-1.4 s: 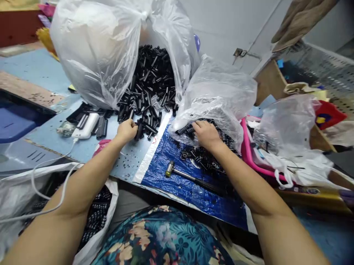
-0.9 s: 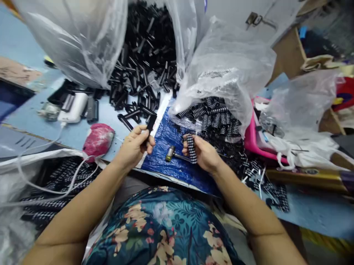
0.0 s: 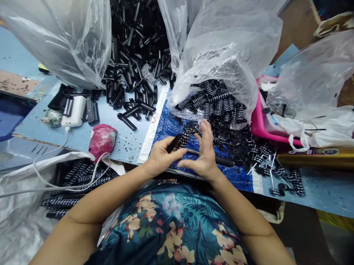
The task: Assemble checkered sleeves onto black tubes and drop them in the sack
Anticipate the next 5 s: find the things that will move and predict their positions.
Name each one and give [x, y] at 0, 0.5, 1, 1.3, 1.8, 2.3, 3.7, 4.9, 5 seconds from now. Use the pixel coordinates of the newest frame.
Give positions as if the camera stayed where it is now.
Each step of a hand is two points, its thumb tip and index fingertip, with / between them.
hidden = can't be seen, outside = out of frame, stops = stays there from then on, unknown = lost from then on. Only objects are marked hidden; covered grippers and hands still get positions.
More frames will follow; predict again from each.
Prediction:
small mallet with yellow tip and black grip: [197, 154] [197, 154] [197, 154] [196, 153] [182, 146] [187, 158] [213, 156] stops
black plastic tube: [173, 144] [176, 141] [173, 144] [157, 137] [158, 139] [137, 161] hidden hidden hidden
black-and-white checkered sleeve: [186, 135] [176, 153] [174, 154] hidden hidden hidden hidden hidden hidden
black plastic tube: hidden hidden hidden hidden hidden hidden [144, 132] [178, 141] [178, 141]
left hand: [188, 150]/[182, 151] [176, 139]/[177, 149] [179, 144]/[177, 147] [165, 141]/[163, 139] [163, 146]/[156, 144] [136, 166]/[136, 160] [148, 131]/[145, 128] [189, 145]/[188, 142] [187, 146]/[185, 143]
right hand: [180, 155]/[194, 125] [171, 166]/[184, 139] [171, 166]/[180, 138] [191, 156]/[192, 147] [179, 149]/[178, 147] [185, 160]/[183, 156] [200, 110]/[202, 103] [196, 131]/[185, 130] [194, 131]/[183, 128]

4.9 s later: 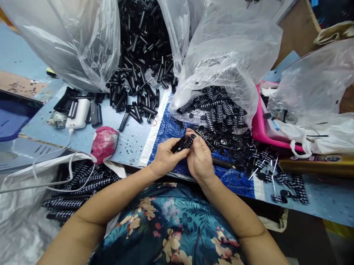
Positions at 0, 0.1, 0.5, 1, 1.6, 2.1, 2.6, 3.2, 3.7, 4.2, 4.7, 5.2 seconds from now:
small mallet with yellow tip and black grip: [215, 160] [215, 160] [215, 160] [215, 160] [215, 160] [184, 149] [170, 166] [192, 158] stops
black plastic tube: [179, 145] [179, 145] [171, 148] [177, 144] [174, 143] [159, 143] [160, 142] hidden hidden hidden hidden hidden
black-and-white checkered sleeve: [189, 141] [188, 140] [179, 152] [179, 156] [171, 155] hidden hidden hidden hidden hidden hidden hidden
black plastic tube: hidden hidden hidden hidden hidden hidden hidden [123, 115] [129, 131] [170, 146] [174, 146] [178, 145]
black-and-white checkered sleeve: hidden hidden hidden hidden hidden hidden hidden hidden [211, 119] [201, 148] [186, 138] [178, 153]
left hand: [190, 150]/[188, 146] [188, 150]/[186, 147] [185, 155]/[177, 157] [178, 143]/[181, 152] [175, 147]/[173, 145] [164, 150]/[158, 147] [159, 148]/[156, 144] [130, 120]/[123, 121] [134, 122]/[134, 121] [177, 142]/[177, 145] [189, 151]/[182, 153] [181, 144]/[182, 148]
right hand: [196, 136]/[186, 134] [195, 136]/[184, 133] [173, 173]/[187, 141] [173, 171]/[188, 146] [179, 167]/[189, 142] [185, 150]/[184, 148] [172, 168]/[172, 165] [201, 143]/[201, 141] [210, 127]/[214, 120] [209, 132]/[196, 135] [178, 163]/[196, 130] [174, 167]/[187, 145]

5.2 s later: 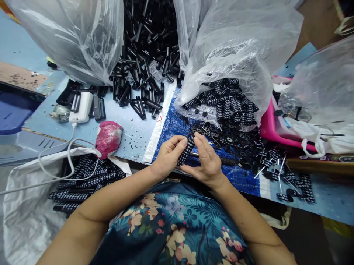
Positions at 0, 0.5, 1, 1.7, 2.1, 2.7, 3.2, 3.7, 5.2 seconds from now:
small mallet with yellow tip and black grip: [197, 155] [197, 155] [191, 149] [193, 159] [193, 156] [198, 155] stops
black plastic tube: [185, 141] [172, 137] [168, 140] [150, 155] hidden hidden hidden hidden hidden
black plastic tube: hidden hidden hidden hidden [135, 112] [135, 97] [156, 122] [180, 141] [177, 138]
black-and-white checkered sleeve: hidden hidden hidden hidden hidden [236, 113] [234, 125] [216, 147] [172, 150]
left hand: [189, 140]/[189, 145] [177, 141]/[174, 139] [170, 146]/[164, 142] [145, 165]/[143, 159] [135, 121]/[135, 121] [137, 101]/[135, 100] [154, 121]/[151, 116] [185, 137]/[183, 140] [179, 144]/[179, 139]
right hand: [180, 164]/[196, 141] [189, 161]/[195, 144] [194, 149]/[193, 146] [196, 162]/[191, 157] [192, 158]/[193, 151] [232, 115]/[236, 113] [233, 127]/[234, 120] [229, 128]/[210, 131] [190, 162]/[197, 145]

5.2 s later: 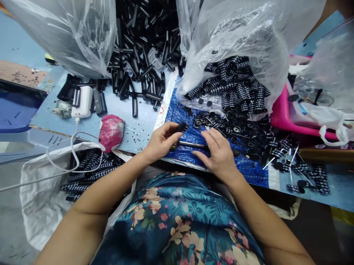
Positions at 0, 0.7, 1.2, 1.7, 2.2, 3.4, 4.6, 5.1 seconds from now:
small mallet with yellow tip and black grip: [202, 147] [194, 151] [201, 150] [203, 148] [203, 148] [203, 148] [203, 148] [194, 140]
black plastic tube: [180, 129] [168, 133] hidden hidden hidden hidden hidden hidden
black plastic tube: hidden hidden hidden [131, 98] [149, 119] [182, 133] [186, 133] [166, 133]
black-and-white checkered sleeve: hidden hidden hidden hidden [215, 99] [190, 135] [184, 143] hidden
left hand: [183, 135]/[182, 130] [171, 140]/[165, 135] [133, 149]/[132, 144] [133, 105]/[132, 107] [148, 117]/[144, 114] [194, 134]/[188, 142] [187, 137]/[185, 135] [170, 141]/[166, 137]
right hand: [194, 154]/[201, 136] [191, 153]/[186, 147] [202, 153]/[203, 149] [225, 97]/[222, 96] [217, 104]/[219, 99] [184, 156]/[202, 124] [186, 161]/[200, 131] [198, 142]/[196, 139]

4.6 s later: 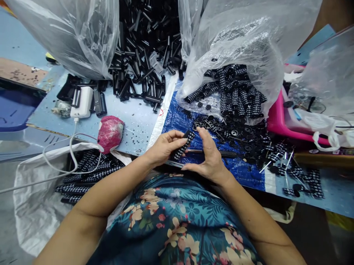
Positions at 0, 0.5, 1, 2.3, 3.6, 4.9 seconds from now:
small mallet with yellow tip and black grip: [202, 152] [193, 143] [176, 157] [207, 156] stops
black plastic tube: [185, 136] [165, 136] [166, 132] hidden hidden hidden
black plastic tube: hidden hidden hidden [145, 115] [178, 134] [183, 138]
black-and-white checkered sleeve: hidden hidden hidden [207, 100] [199, 142] [186, 144]
left hand: [186, 140]/[184, 138] [169, 144]/[165, 140] [165, 140]/[161, 137] [146, 114]/[148, 123] [179, 142]/[179, 142] [189, 138]/[188, 137]
right hand: [185, 164]/[199, 135] [196, 145]/[194, 142] [180, 159]/[180, 156] [204, 108]/[210, 96] [205, 125]/[192, 131] [181, 159]/[196, 133]

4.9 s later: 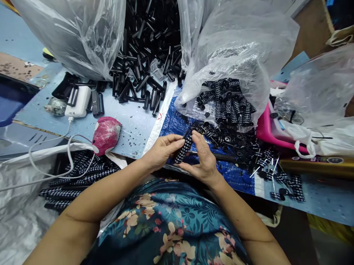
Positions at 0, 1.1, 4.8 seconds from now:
small mallet with yellow tip and black grip: [216, 155] [193, 153] [193, 172]
black plastic tube: [181, 141] [169, 139] hidden
black-and-white checkered sleeve: [184, 147] [158, 150] hidden
left hand: [187, 142]/[186, 140] [168, 148]/[166, 141] [93, 213]/[97, 195]
right hand: [178, 162]/[194, 137] [188, 157]/[183, 150] [120, 192]/[136, 199]

